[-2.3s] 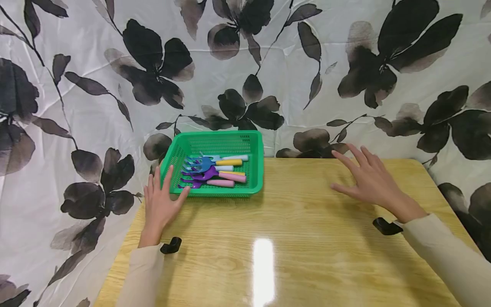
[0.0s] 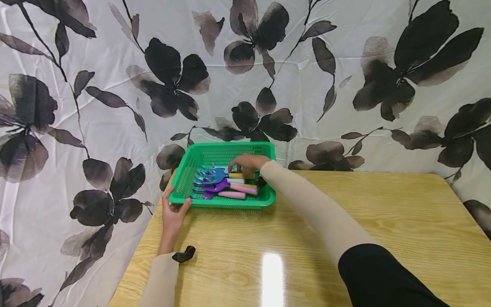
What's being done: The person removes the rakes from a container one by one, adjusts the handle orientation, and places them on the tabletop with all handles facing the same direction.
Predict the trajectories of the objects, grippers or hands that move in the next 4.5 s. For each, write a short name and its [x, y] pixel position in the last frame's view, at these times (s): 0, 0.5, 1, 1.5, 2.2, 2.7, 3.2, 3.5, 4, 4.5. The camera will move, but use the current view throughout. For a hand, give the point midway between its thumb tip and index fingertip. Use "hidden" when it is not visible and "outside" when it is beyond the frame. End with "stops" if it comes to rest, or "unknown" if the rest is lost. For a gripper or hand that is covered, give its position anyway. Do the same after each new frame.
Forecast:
blue toy rake with yellow handle: [227, 175] [228, 175] [229, 167] [257, 156] [320, 166] [363, 185] [390, 194] stops
right hand: [242, 175] [242, 175] [241, 169] [271, 163] [335, 175] [376, 194] [401, 203] stops

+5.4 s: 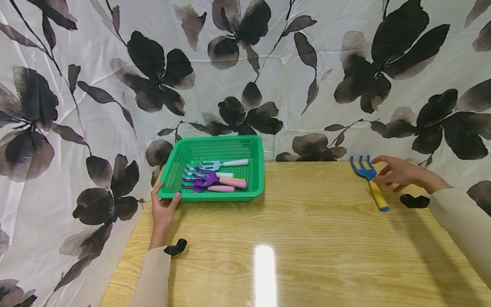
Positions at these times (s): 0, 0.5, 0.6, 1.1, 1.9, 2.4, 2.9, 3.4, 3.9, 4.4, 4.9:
purple toy rake with pink handle: [219, 180] [219, 180] [219, 180] [219, 180] [219, 180] [219, 180] [219, 180] [218, 181] [218, 181] [216, 177] [222, 163]
right hand: [379, 172] [347, 146] [338, 143] [293, 137] [234, 156] [225, 174] [228, 183] [231, 184] [230, 186] [228, 180] [235, 169]

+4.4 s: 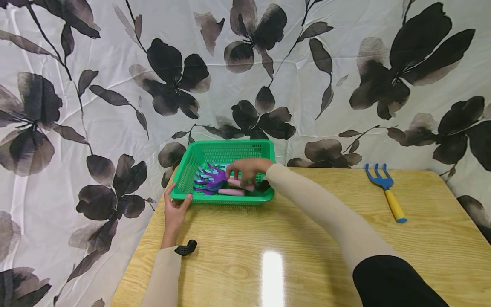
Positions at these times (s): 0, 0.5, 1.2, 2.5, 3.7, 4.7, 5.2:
purple toy rake with pink handle: [227, 180] [235, 166] [276, 156] [351, 180] [364, 190] stops
right hand: [240, 183] [247, 172] [288, 162] [360, 188] [373, 198] [373, 199] [363, 184]

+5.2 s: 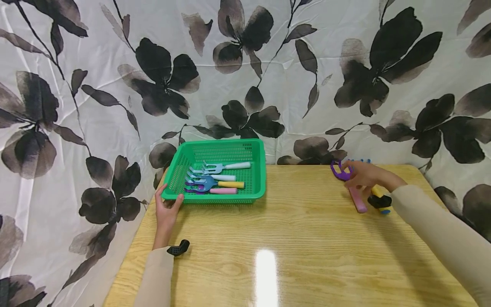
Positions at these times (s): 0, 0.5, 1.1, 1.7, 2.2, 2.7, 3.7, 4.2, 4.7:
pale blue toy rake: [224, 167] [224, 167] [224, 167] [224, 167] [224, 167] [222, 170] [223, 163] [225, 150] [245, 146]
right hand: [349, 178] [310, 151] [261, 154] [237, 160] [235, 166] [236, 171] [234, 166] [238, 155] [258, 151]

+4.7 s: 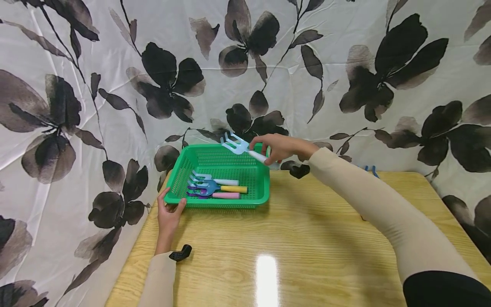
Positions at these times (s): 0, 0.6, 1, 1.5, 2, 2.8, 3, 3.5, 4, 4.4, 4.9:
pale blue toy rake: [249, 152] [287, 155] [307, 163] [321, 172] [329, 180] [331, 188] stops
right hand: [263, 157] [298, 162] [318, 170] [331, 180] [337, 189] [339, 195] [339, 195] [338, 194] [334, 187] [318, 170] [277, 158]

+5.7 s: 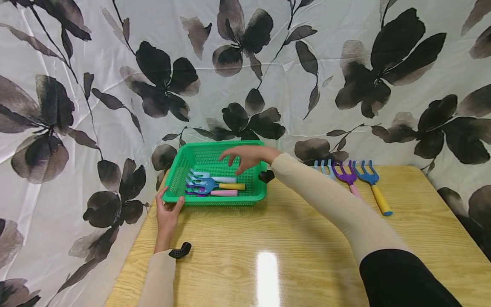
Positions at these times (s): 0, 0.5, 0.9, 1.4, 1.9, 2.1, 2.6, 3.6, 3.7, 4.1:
blue toy rake with yellow handle: [218, 185] [218, 185] [218, 185] [217, 186] [217, 186] [217, 186] [223, 173] [262, 159] [269, 158] [302, 165]
right hand: [232, 169] [228, 180] [232, 186] [231, 188] [231, 189] [231, 188] [238, 176] [277, 165] [285, 165] [317, 173]

